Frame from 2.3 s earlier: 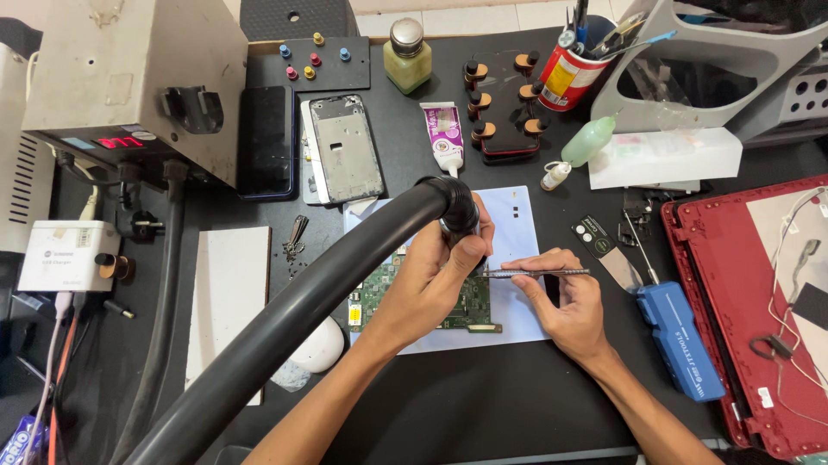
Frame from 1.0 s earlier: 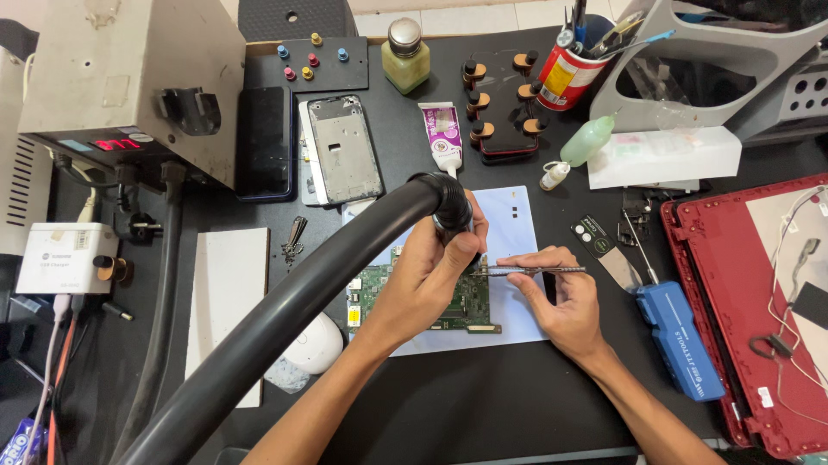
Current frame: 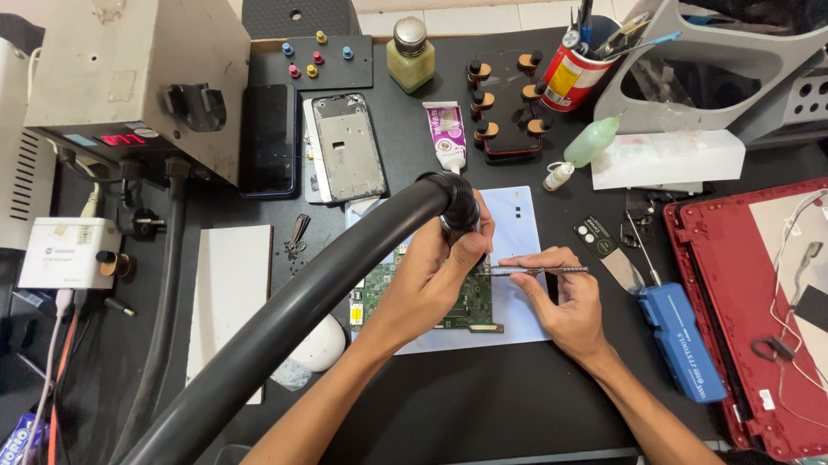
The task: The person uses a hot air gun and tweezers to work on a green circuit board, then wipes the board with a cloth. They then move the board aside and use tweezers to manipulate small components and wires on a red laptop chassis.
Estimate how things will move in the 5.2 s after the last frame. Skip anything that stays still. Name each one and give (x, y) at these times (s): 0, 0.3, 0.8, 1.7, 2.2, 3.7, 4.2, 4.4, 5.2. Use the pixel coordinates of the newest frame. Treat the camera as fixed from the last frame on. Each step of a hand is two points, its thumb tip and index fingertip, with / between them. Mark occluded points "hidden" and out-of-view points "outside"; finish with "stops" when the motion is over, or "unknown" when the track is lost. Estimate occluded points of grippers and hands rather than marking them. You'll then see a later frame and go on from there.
metal tweezers: (537, 270) (537, 270) (537, 270) (539, 271) (539, 272) (538, 272) (538, 273) (537, 274) (564, 255)
right hand: (515, 279)/(520, 265) (514, 279)/(520, 265) (514, 279)/(520, 265) (516, 278)/(525, 269) (517, 281)/(525, 270) (516, 281)/(524, 270) (515, 280)/(522, 271) (515, 281)/(522, 272) (551, 258)/(564, 250)

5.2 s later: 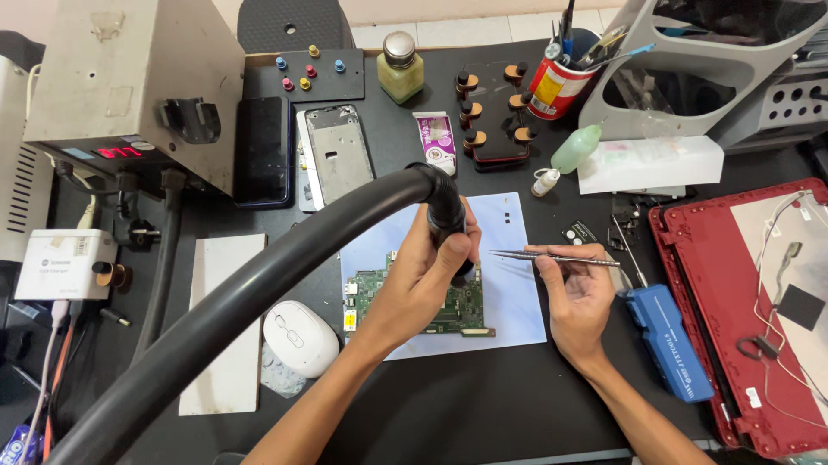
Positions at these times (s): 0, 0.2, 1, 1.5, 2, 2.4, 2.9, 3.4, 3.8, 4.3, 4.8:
black hot air gun with hose: (448, 216) (447, 222) (362, 212) (131, 168) (197, 119) (203, 110) stops
metal tweezers: (554, 257) (558, 252) (563, 251) (548, 251) (518, 258) (442, 235) (265, 156) (256, 162) (278, 173) (492, 244) (604, 224)
left hand: (464, 237)/(474, 225) (468, 242)/(476, 227) (330, 190)/(362, 179) (29, 232)/(85, 168) (176, 162)/(168, 123) (203, 203)/(249, 172) (215, 228)/(284, 226) (253, 457)/(207, 406) (238, 437)/(202, 431) (376, 335)/(349, 325) (472, 303)/(461, 283)
right hand: (541, 259)/(553, 252) (545, 256)/(558, 247) (552, 252)/(563, 245) (534, 253)/(546, 248) (504, 264)/(517, 250) (451, 231)/(441, 228) (224, 175)/(257, 176) (222, 188)/(253, 186) (250, 182)/(264, 171) (506, 238)/(479, 240) (599, 241)/(595, 224)

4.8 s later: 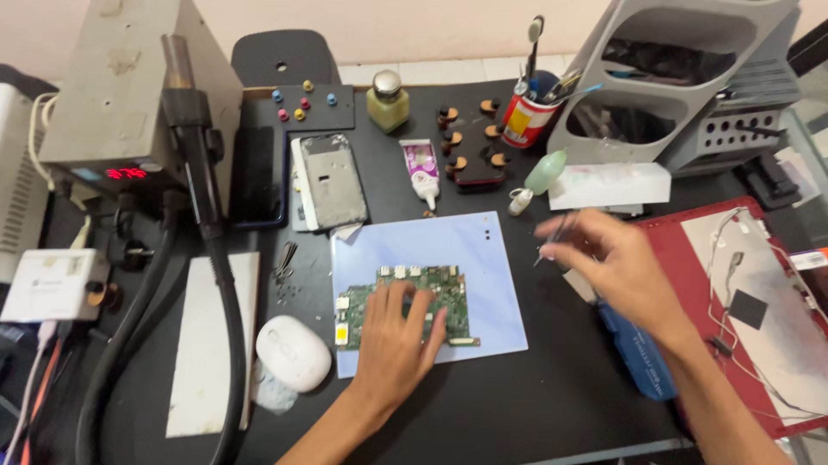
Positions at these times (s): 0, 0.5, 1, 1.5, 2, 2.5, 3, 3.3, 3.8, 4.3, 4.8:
metal tweezers: (554, 238) (551, 27) (561, 47) hidden hidden hidden hidden hidden hidden hidden hidden
small white wiping cloth: (347, 232) (347, 232) (347, 232) (347, 232) (347, 232) (347, 232) (354, 224) (381, 220) (487, 271) (529, 289) (520, 292)
left hand: (443, 315)/(431, 297) (458, 328)/(450, 300) (457, 330)/(449, 297) (453, 333)/(450, 303) (452, 329)/(447, 302) (446, 328)/(443, 301) (445, 324)/(440, 300) (441, 322)/(435, 300) (485, 299)/(479, 269) (535, 315)/(536, 303) (522, 296)/(526, 291)
right hand: (551, 253)/(547, 238) (538, 54)/(549, 41) (543, 74)/(577, 32) (429, 209)/(432, 188) (350, 236)/(345, 223) (351, 239)/(348, 228) (365, 231)/(364, 221) (390, 227)/(393, 219) (505, 260)/(501, 259) (553, 274)/(547, 265) (538, 293)/(530, 281)

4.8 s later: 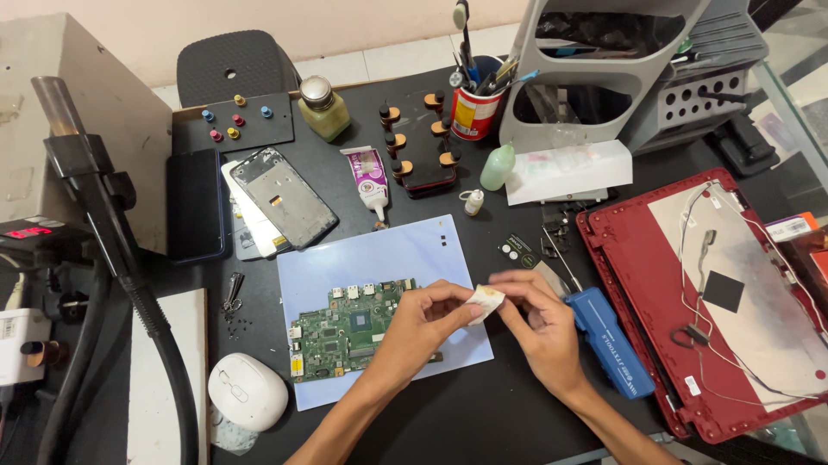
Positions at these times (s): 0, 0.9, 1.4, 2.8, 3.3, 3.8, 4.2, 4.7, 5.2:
small white wiping cloth: (485, 301) (480, 303) (483, 291) (531, 241) (527, 252) (564, 255) (518, 276) stops
yellow-green pump bottle with metal lid: (323, 110) (323, 110) (323, 110) (495, 279) (504, 284) stops
left hand: (479, 311)/(485, 304) (480, 311)/(481, 296) (382, 198)/(370, 199) (491, 305)/(488, 257) (499, 314)/(499, 261) (500, 309)/(494, 263) (504, 312)/(499, 261) (501, 310)/(498, 269) (496, 305)/(494, 274)
right hand: (500, 304)/(491, 291) (494, 310)/(482, 305) (481, 304)/(475, 293) (525, 299)/(523, 245) (538, 301)/(544, 275) (566, 266)/(570, 221) (532, 300)/(525, 273) (521, 315)/(516, 279) (549, 318)/(516, 278)

